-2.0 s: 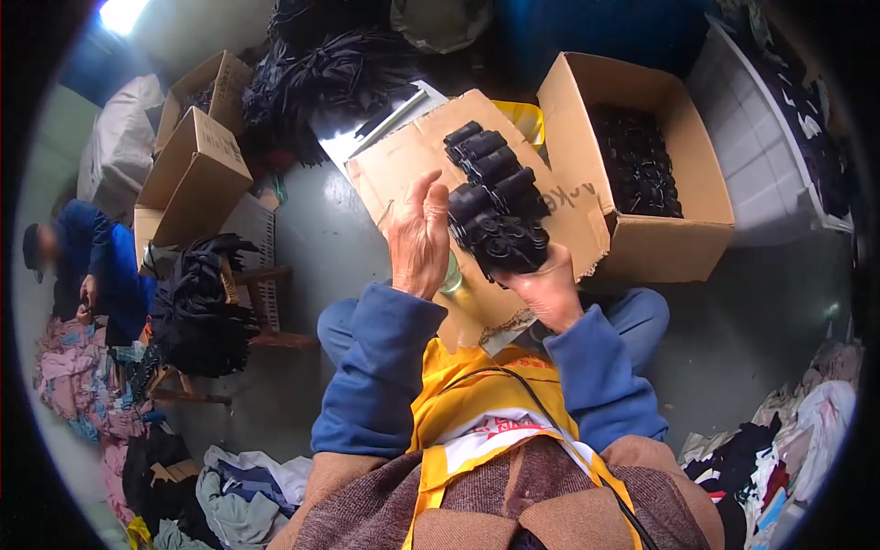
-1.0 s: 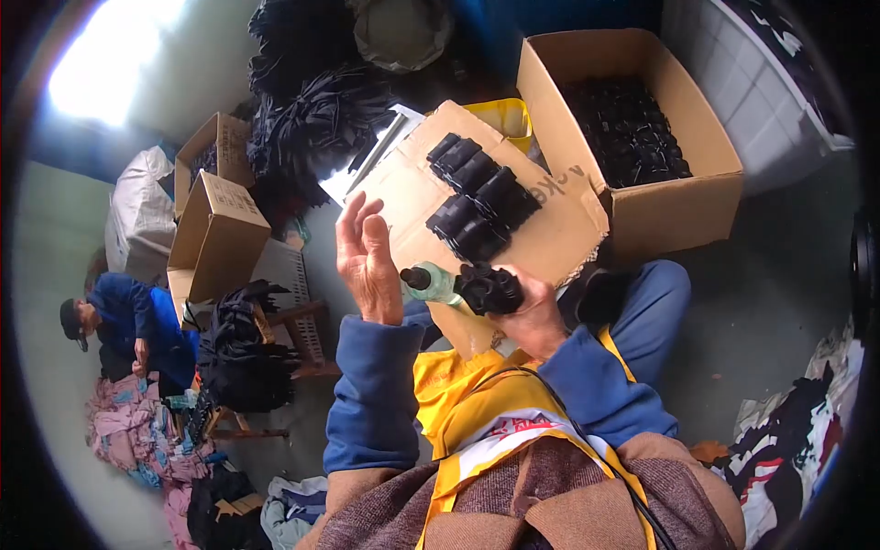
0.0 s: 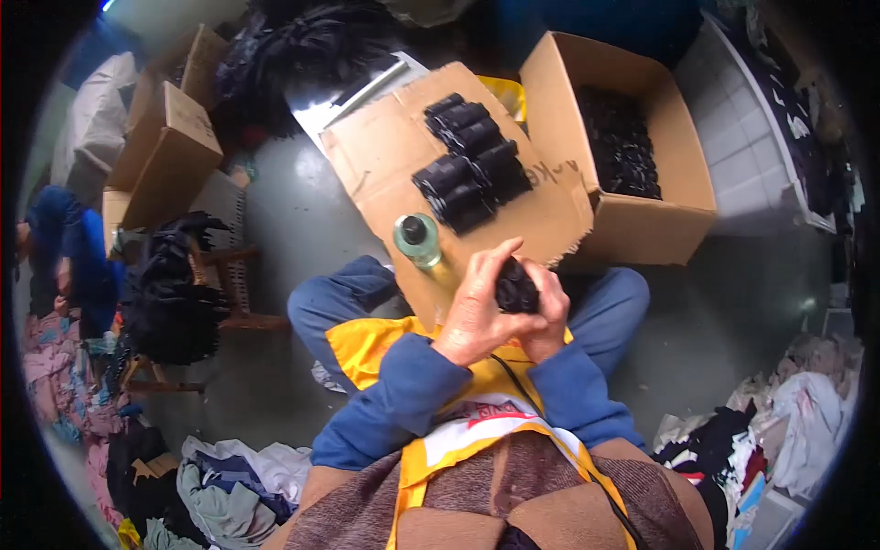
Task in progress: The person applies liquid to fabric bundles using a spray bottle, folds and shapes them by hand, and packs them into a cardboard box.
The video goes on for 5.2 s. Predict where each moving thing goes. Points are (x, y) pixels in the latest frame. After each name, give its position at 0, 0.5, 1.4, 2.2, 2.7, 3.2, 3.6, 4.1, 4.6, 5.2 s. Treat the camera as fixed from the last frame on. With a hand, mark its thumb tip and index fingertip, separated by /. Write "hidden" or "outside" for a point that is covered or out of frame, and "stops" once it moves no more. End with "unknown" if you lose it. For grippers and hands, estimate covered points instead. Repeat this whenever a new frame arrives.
bunch of black fabric rolls: (516, 287) (515, 302) (535, 329) (494, 218) (456, 193) (463, 193) (469, 225) (461, 213) (453, 206) (467, 202)
left hand: (542, 325)/(515, 242) (527, 323)/(522, 285) (525, 344)/(545, 317) (423, 150)/(417, 148) (423, 149)/(424, 160) (440, 146)/(436, 153) (382, 122)/(399, 133) (422, 139)/(421, 151) (454, 133)/(442, 127) (535, 214)/(483, 114)
right hand: (510, 290)/(523, 259) (517, 331)/(536, 265) (548, 373)/(512, 321) (508, 242)/(513, 202) (463, 218)/(474, 182) (466, 218)/(478, 185) (463, 247)/(489, 208) (463, 235)/(485, 195) (457, 220)/(479, 190) (462, 217)/(479, 195)

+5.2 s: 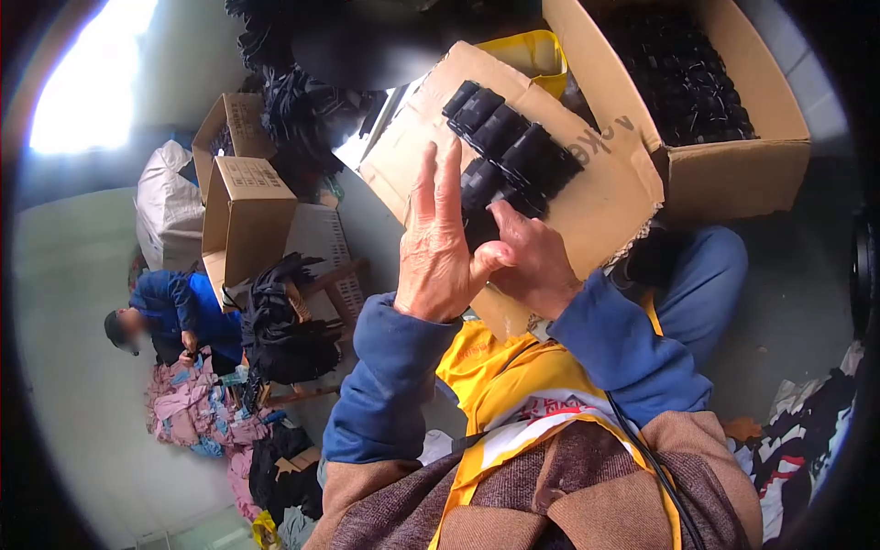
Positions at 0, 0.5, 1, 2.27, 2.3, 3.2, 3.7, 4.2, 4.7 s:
bunch of black fabric rolls: (483, 231) (483, 256) (485, 265) (482, 255) (482, 253) hidden hidden hidden (580, 328)
left hand: (526, 262)/(446, 143) (387, 201)/(338, 155) (346, 244)/(330, 183) (482, 234)/(466, 185) (487, 237)/(465, 184) (525, 294)/(522, 260) (599, 360)/(603, 311) (574, 371)/(562, 312) (563, 391)/(541, 325)
right hand: (483, 248)/(493, 220) (494, 270)/(504, 232) (487, 283)/(507, 236) (494, 267)/(493, 231) (494, 265)/(492, 231) (506, 297)/(515, 256) (595, 318)/(574, 284) (546, 329)/(567, 287) (560, 355)/(571, 305)

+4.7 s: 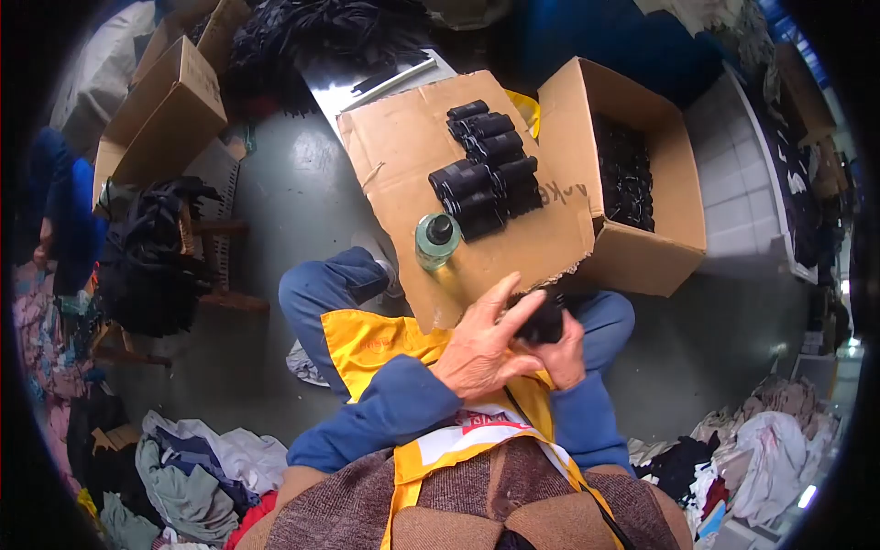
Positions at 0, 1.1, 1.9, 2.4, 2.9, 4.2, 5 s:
bunch of black fabric rolls: (540, 318) (516, 334) (535, 324) (522, 342) (530, 339) (544, 303) (493, 216)
left hand: (536, 364)/(536, 297) (495, 285)/(523, 300) (492, 285)/(528, 299) (490, 290)/(524, 300) (483, 291)/(519, 305) (519, 324)/(524, 303) (459, 151)/(452, 144)
right hand: (520, 339)/(533, 299) (494, 361)/(514, 283) (506, 340)/(517, 306) (506, 353)/(509, 319) (510, 350)/(517, 317) (519, 341)/(532, 298) (497, 250)/(504, 211)

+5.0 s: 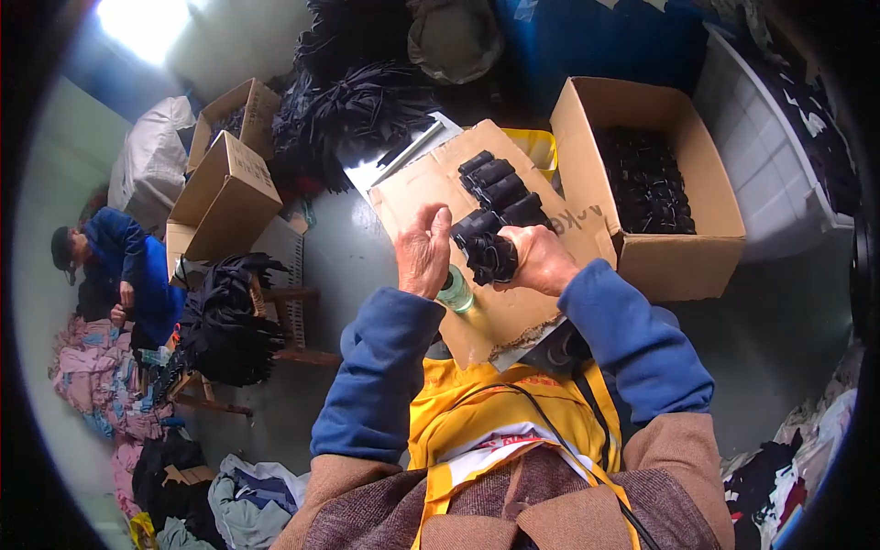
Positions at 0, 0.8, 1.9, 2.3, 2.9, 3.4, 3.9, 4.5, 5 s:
bunch of black fabric rolls: (491, 257) (476, 259) (474, 257) (471, 257) (485, 278) (468, 256) (464, 251) (491, 283) (481, 271)
left hand: (443, 209)/(441, 204) (425, 205)/(420, 212) (443, 200)/(443, 207) (437, 201)/(433, 199) (476, 185)/(471, 167) (430, 207)/(436, 210) (435, 207)/(412, 195) (439, 209)/(440, 212) (446, 218)/(450, 220)
right hand: (499, 286)/(500, 250) (480, 268)/(489, 246) (488, 251)/(486, 238) (480, 252)/(484, 241) (479, 272)/(483, 254) (488, 250)/(483, 232) (485, 243)/(483, 235) (500, 309)/(496, 284) (504, 280)/(500, 262)

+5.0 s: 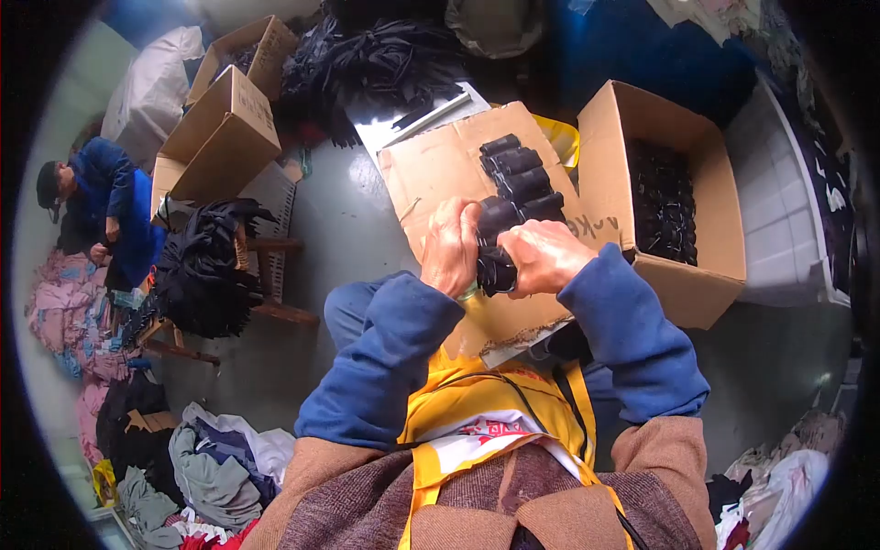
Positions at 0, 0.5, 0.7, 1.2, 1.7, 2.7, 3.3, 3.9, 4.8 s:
bunch of black fabric rolls: (496, 268) (517, 275) (513, 271) (502, 265) (520, 262) (559, 277) (563, 331) (501, 249) (560, 344)
left hand: (472, 205)/(473, 206) (467, 194)/(466, 199) (467, 198)/(470, 207) (464, 197)/(463, 199) (458, 196)/(470, 207) (443, 204)/(438, 186) (549, 309)/(539, 219) (463, 209)/(457, 190) (591, 290)/(599, 238)
right hand: (520, 282)/(518, 261) (514, 288)/(517, 256) (513, 283)/(517, 254) (501, 269)/(510, 242) (512, 283)/(521, 244) (520, 295)/(542, 257) (515, 329)/(531, 291) (491, 257)/(499, 226) (530, 330)/(545, 298)

